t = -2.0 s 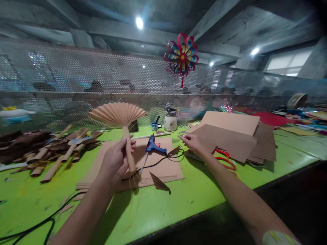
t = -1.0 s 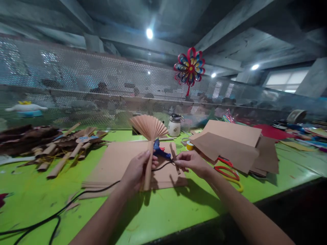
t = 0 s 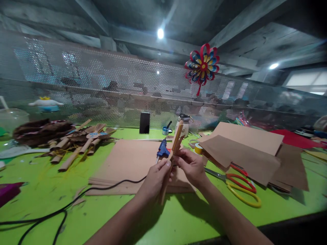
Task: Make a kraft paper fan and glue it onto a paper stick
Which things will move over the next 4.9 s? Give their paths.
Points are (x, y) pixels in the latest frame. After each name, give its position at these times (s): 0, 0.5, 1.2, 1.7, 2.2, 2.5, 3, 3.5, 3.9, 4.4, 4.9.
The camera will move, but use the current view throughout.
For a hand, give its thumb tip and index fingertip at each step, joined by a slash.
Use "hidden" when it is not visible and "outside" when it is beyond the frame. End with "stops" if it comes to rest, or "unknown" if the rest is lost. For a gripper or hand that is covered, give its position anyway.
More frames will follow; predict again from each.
pleated kraft paper fan on a paper stick: (171, 154) (173, 152) (173, 151) (173, 151) (170, 149) (169, 149) (161, 141) (163, 145) (146, 140) stops
blue hot glue gun: (163, 150) (163, 150) (163, 150) (163, 150) (163, 150) (163, 150) (163, 150) (163, 150) (163, 150) (163, 149) (188, 132)
small pleated kraft paper leaf: (177, 146) (176, 148) (177, 147) (176, 147) (159, 145) (159, 144) (152, 139) (172, 148) (175, 166) (170, 191) (170, 191)
left hand: (173, 163)/(177, 164) (175, 164)/(177, 167) (177, 164)/(176, 170) (176, 164)/(176, 169) (168, 160)/(172, 162) (168, 160)/(171, 163) (160, 152)/(160, 153) (165, 157)/(166, 157) (151, 149)/(152, 151) (151, 149)/(151, 149) (153, 149)/(153, 154)
right hand: (175, 158)/(174, 159) (176, 158)/(174, 160) (174, 160)/(172, 161) (173, 159)/(172, 160) (179, 155)/(179, 162) (177, 158)/(176, 165) (185, 150)/(184, 157) (163, 159)/(166, 152) (171, 174)/(177, 177) (167, 156)/(167, 150) (188, 137)/(183, 139)

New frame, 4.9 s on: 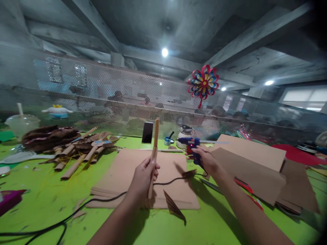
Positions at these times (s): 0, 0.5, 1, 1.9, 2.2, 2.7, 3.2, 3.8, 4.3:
pleated kraft paper fan on a paper stick: (155, 151) (162, 154) (166, 155) (167, 155) stops
blue hot glue gun: (192, 144) (187, 165) (189, 165) (189, 165) (188, 168) (190, 166) (190, 166) (189, 168) (188, 169)
left hand: (159, 160)/(159, 165) (167, 166)/(166, 162) (171, 167)/(170, 175) (171, 169)/(170, 175) (171, 170)/(170, 172) stops
right hand: (191, 149)/(187, 150) (192, 170)/(186, 178) (194, 171)/(188, 180) (193, 171)/(190, 183) (193, 174)/(192, 187) (193, 172)/(191, 184) (194, 172)/(191, 184) (193, 174)/(191, 185) (192, 175)/(190, 185)

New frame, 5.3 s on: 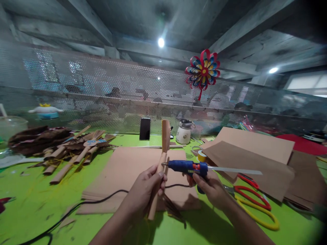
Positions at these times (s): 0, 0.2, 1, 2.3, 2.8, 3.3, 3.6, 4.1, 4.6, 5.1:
pleated kraft paper fan on a paper stick: (164, 156) (164, 156) (163, 156) (165, 157) (148, 147) (150, 145) (150, 146) (154, 150) (171, 158) (172, 159)
blue hot glue gun: (190, 167) (187, 168) (188, 171) (188, 171) (196, 156) (168, 155) (166, 161) stops
small pleated kraft paper leaf: (173, 209) (173, 209) (173, 209) (173, 209) (173, 209) (173, 209) (173, 209) (169, 203) (178, 150) (179, 151)
left hand: (167, 174)/(168, 175) (168, 175)/(168, 176) (167, 172)/(167, 174) (170, 174)/(168, 178) (154, 162)/(152, 160) (155, 162)/(153, 157) (155, 161)/(154, 160) (158, 164)/(158, 163) (172, 174)/(173, 174) (171, 174)/(174, 173)
right hand: (193, 176)/(190, 184) (192, 176)/(191, 184) (192, 180)/(193, 186) (192, 178)/(193, 187) (195, 162)/(193, 168) (172, 160)/(171, 154) (174, 172)/(175, 171) (179, 213)/(180, 214) (175, 165)/(175, 165) (177, 164)/(175, 164)

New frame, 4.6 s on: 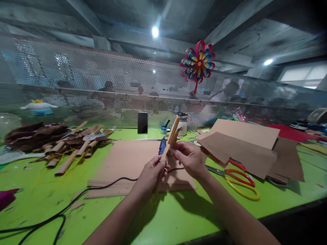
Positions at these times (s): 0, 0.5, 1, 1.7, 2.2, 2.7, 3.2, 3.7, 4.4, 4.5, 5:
small pleated kraft paper leaf: (174, 138) (175, 139) (175, 140) (172, 144) (171, 149) (171, 148) (164, 147) (157, 143) stops
left hand: (169, 160)/(170, 160) (168, 160)/(171, 159) (168, 157)/(171, 163) (168, 158)/(168, 164) (168, 159)/(167, 164) (168, 158)/(166, 163) (167, 157)/(166, 161) (164, 157)/(163, 162) (163, 158)/(168, 161) stops
right hand: (172, 151)/(172, 151) (173, 151)/(172, 151) (173, 152)/(171, 152) (171, 153)/(169, 154) (170, 157)/(167, 156) (170, 157)/(167, 157) (181, 152)/(178, 149) (178, 153)/(174, 151) (174, 153)/(171, 157) stops

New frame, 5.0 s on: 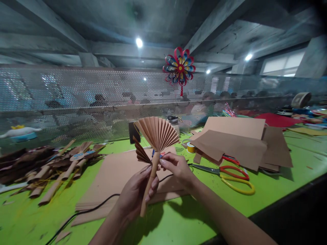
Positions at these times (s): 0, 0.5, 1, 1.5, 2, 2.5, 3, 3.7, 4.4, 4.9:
pleated kraft paper fan on a paper stick: (157, 154) (158, 155) (160, 156) (158, 155) (142, 150) (141, 151) (144, 151) (145, 152) (139, 150) (142, 151)
small pleated kraft paper leaf: (142, 152) (142, 152) (145, 152) (146, 152) (128, 152) (127, 150) (130, 150) (133, 153) (128, 154) (129, 152)
small pleated kraft paper leaf: hidden hidden hidden hidden (178, 169) (180, 167) (182, 147) (158, 166) (158, 171) (157, 169)
left hand: (153, 168)/(158, 171) (153, 169)/(160, 171) (156, 173)/(165, 174) (161, 170)/(162, 173) (148, 162)/(149, 165) (146, 163)/(149, 164) (148, 164)/(150, 169) (150, 166)/(152, 168) (150, 167)/(149, 164) (152, 170)/(149, 164)
right hand: (160, 161)/(160, 166) (161, 160)/(160, 167) (159, 163)/(158, 164) (158, 163)/(157, 165) (173, 156)/(174, 159) (182, 168)/(180, 166) (186, 148)/(183, 149) (168, 164)/(162, 168) (161, 175)/(156, 170) (162, 172)/(158, 177)

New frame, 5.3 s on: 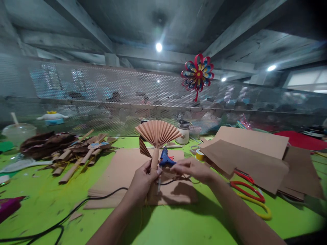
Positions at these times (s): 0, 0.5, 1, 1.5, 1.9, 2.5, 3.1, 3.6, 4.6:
pleated kraft paper fan on a paper stick: (156, 150) (159, 149) (159, 147) (161, 146) (165, 147) stops
blue hot glue gun: (166, 159) (165, 156) (196, 144) (197, 158) (195, 160) (195, 159) (196, 158) (194, 159) (194, 161)
small pleated kraft paper leaf: (168, 173) (164, 178) (156, 187) (134, 196) (138, 196) stops
left hand: (165, 169)/(160, 162) (164, 170)/(165, 163) (162, 169)/(165, 161) (162, 169)/(168, 164) (164, 170)/(170, 168) (165, 171)/(170, 166) (165, 171)/(171, 165) (165, 171)/(171, 167) (165, 171)/(170, 169)
right hand: (175, 168)/(172, 172) (164, 166)/(167, 161) (199, 150)/(192, 153) (206, 164)/(189, 166) (203, 167)/(188, 174) (203, 167)/(190, 174) (203, 166)/(192, 172) (202, 167)/(190, 172) (201, 168)/(191, 174)

